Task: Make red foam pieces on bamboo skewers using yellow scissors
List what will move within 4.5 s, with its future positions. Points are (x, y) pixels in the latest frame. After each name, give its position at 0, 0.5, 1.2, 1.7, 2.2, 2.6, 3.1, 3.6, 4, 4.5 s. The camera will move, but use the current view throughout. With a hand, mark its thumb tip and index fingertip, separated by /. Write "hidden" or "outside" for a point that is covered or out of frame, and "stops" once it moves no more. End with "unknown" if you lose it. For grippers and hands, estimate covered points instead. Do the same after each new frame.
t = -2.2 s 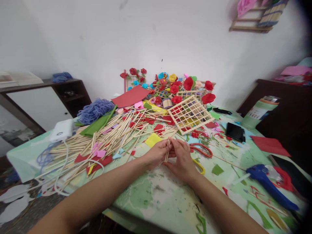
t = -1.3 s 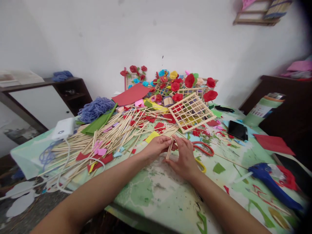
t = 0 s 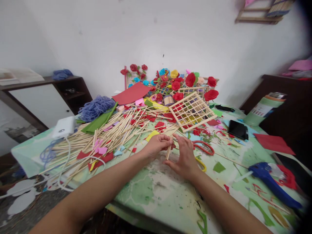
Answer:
bundle of short bamboo sticks: (169, 149) (170, 149) (172, 146) (172, 146) (172, 146) (175, 144) (174, 145) (180, 142) (177, 143) (176, 143)
long bamboo skewer: hidden hidden hidden hidden (166, 137) (167, 147) (163, 150) (170, 149) (170, 152) (168, 154)
left hand: (175, 142)/(173, 143) (175, 142)/(173, 142) (149, 128)/(149, 128) (151, 129)/(151, 131) (170, 140)/(169, 140) (170, 153)/(176, 146) (174, 140)/(174, 150) (176, 146)/(177, 147) (177, 148)/(179, 151) (176, 147)/(180, 150)
right hand: (164, 161)/(174, 135) (165, 159)/(174, 136) (166, 156)/(177, 134) (167, 155)/(177, 134) (166, 156)/(177, 134) (169, 153)/(183, 131) (167, 156)/(181, 133) (172, 150)/(188, 131) (171, 152)/(184, 132) (169, 154)/(183, 132)

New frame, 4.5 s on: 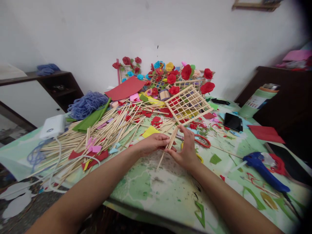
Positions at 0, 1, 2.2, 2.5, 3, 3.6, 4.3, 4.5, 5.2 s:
bundle of short bamboo sticks: (173, 138) (170, 140) (171, 140) (170, 139) (165, 130) (166, 130) hidden hidden (165, 141)
long bamboo skewer: (165, 149) (166, 151) (166, 151) (167, 151) (169, 144) (172, 143) (179, 154) (181, 146) (161, 127)
left hand: (173, 142)/(177, 144) (173, 144)/(176, 146) (173, 144)/(176, 147) (173, 143)/(174, 147) (170, 134)/(174, 136) (171, 135)/(176, 138) (168, 143)/(176, 141) (168, 142)/(172, 140) (167, 133)/(171, 134)
right hand: (166, 149)/(179, 126) (165, 152)/(175, 128) (166, 153)/(175, 128) (165, 156)/(175, 127) (171, 139)/(169, 137) (169, 139)/(169, 150) (170, 143)/(171, 151) (177, 134)/(172, 146) (164, 153)/(171, 131)

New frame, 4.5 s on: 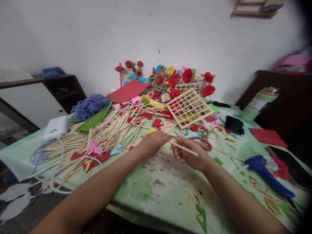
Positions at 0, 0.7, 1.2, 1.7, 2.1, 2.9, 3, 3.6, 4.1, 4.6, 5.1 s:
long bamboo skewer: (182, 148) (162, 128) (164, 129) (163, 124) (163, 124) (165, 127) (167, 127) (171, 131) (170, 131) (170, 133) (170, 134)
scissors with yellow and red handles: (197, 143) (197, 143) (197, 143) (188, 145) (186, 145) (189, 144) (188, 145) (187, 148) (187, 148) (187, 148) (184, 150)
left hand: (169, 144)/(173, 142) (169, 135)/(172, 136) (172, 136)/(173, 138) (169, 134)/(170, 136) (168, 134)/(170, 134) (171, 136)/(171, 136) (172, 138)/(172, 139) (173, 143)/(175, 143) (174, 143)/(174, 144) (175, 145)/(174, 145) (172, 145)/(173, 150)
right hand: (179, 136)/(173, 148) (165, 155)/(173, 133) (167, 155)/(173, 132) (190, 151)/(188, 145) (190, 151)/(190, 141) (186, 146)/(188, 128) (185, 149)/(185, 130) (184, 152)/(182, 132) (184, 152)/(183, 132) (184, 152)/(182, 132) (182, 152)/(180, 137)

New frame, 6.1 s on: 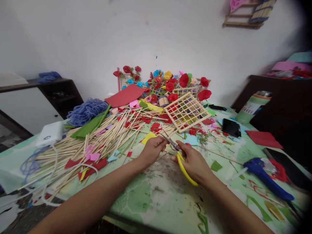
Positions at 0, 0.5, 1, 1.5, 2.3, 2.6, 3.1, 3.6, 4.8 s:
bundle of short bamboo sticks: (161, 145) (161, 145) (162, 146) (164, 149) (165, 156) (162, 146) (166, 149) (164, 151) (162, 139)
long bamboo skewer: (165, 159) (165, 159) (165, 159) (165, 159) (165, 159) (165, 159) (165, 159) (169, 152) hidden
scissors with yellow and red handles: (179, 153) (178, 154) (178, 154) (180, 152) (196, 149) (197, 149) (194, 152) (203, 158) (203, 158)
left hand: (167, 141)/(165, 150) (168, 143)/(166, 148) (169, 142)/(166, 152) (172, 146)/(172, 153) (170, 161)/(165, 164) (164, 148)/(166, 148) (170, 153)/(169, 153) (162, 150)/(161, 151) (167, 142)/(168, 144)
right hand: (175, 156)/(175, 142) (174, 157)/(173, 147) (175, 157)/(176, 142) (177, 153)/(178, 143) (192, 149)/(200, 136) (194, 150)/(196, 136) (193, 151)/(188, 143) (176, 151)/(175, 151) (168, 136)/(162, 134)

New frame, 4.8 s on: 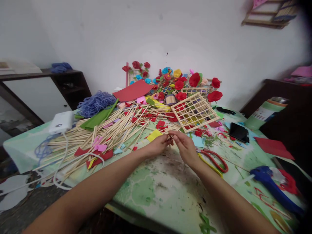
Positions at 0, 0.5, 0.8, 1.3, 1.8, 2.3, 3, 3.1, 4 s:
bundle of short bamboo sticks: (168, 137) (161, 129) (160, 129) (163, 130) (168, 133) (168, 127) (192, 126) (191, 125) (184, 110)
long bamboo skewer: hidden hidden hidden (175, 131) (171, 139) (167, 143) (205, 148) (202, 148) (200, 134)
left hand: (174, 140)/(174, 143) (166, 128)/(165, 130) (165, 127)/(163, 132) (169, 128)/(172, 130) (174, 131)/(177, 131) (176, 128)/(178, 127) (210, 120)/(205, 126) (209, 119)/(203, 126) (191, 107)/(194, 105)
right hand: (175, 135)/(169, 132) (173, 137)/(172, 139) (171, 140)/(170, 141) (186, 119)/(185, 118) (178, 121)/(179, 119) (177, 124)/(171, 119) (202, 115)/(192, 111) (201, 115)/(192, 109) (182, 120)/(182, 129)

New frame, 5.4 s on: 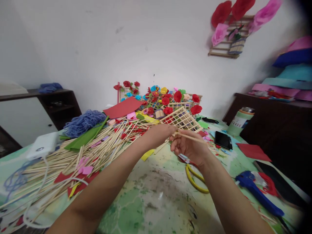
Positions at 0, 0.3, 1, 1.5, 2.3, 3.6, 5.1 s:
bundle of short bamboo sticks: (173, 134) (165, 124) (166, 129) (167, 134) (177, 140) (169, 130) (153, 149)
long bamboo skewer: (190, 138) (157, 108) (160, 114) (170, 115) (186, 124) (172, 114) (159, 137)
scissors with yellow and red handles: (192, 172) (192, 172) (192, 172) (192, 172) (192, 172) (192, 172) (189, 156)
left hand: (174, 135)/(178, 135) (169, 118)/(172, 118) (170, 124)/(173, 122) (176, 132)/(179, 133) (186, 138)/(189, 136) (174, 125)/(177, 126) (158, 145)/(158, 146)
right hand: (179, 131)/(174, 140) (174, 128)/(173, 136) (165, 139)/(175, 145) (172, 137)/(175, 135) (179, 131)/(179, 132) (166, 144)/(175, 118) (188, 162)/(191, 151)

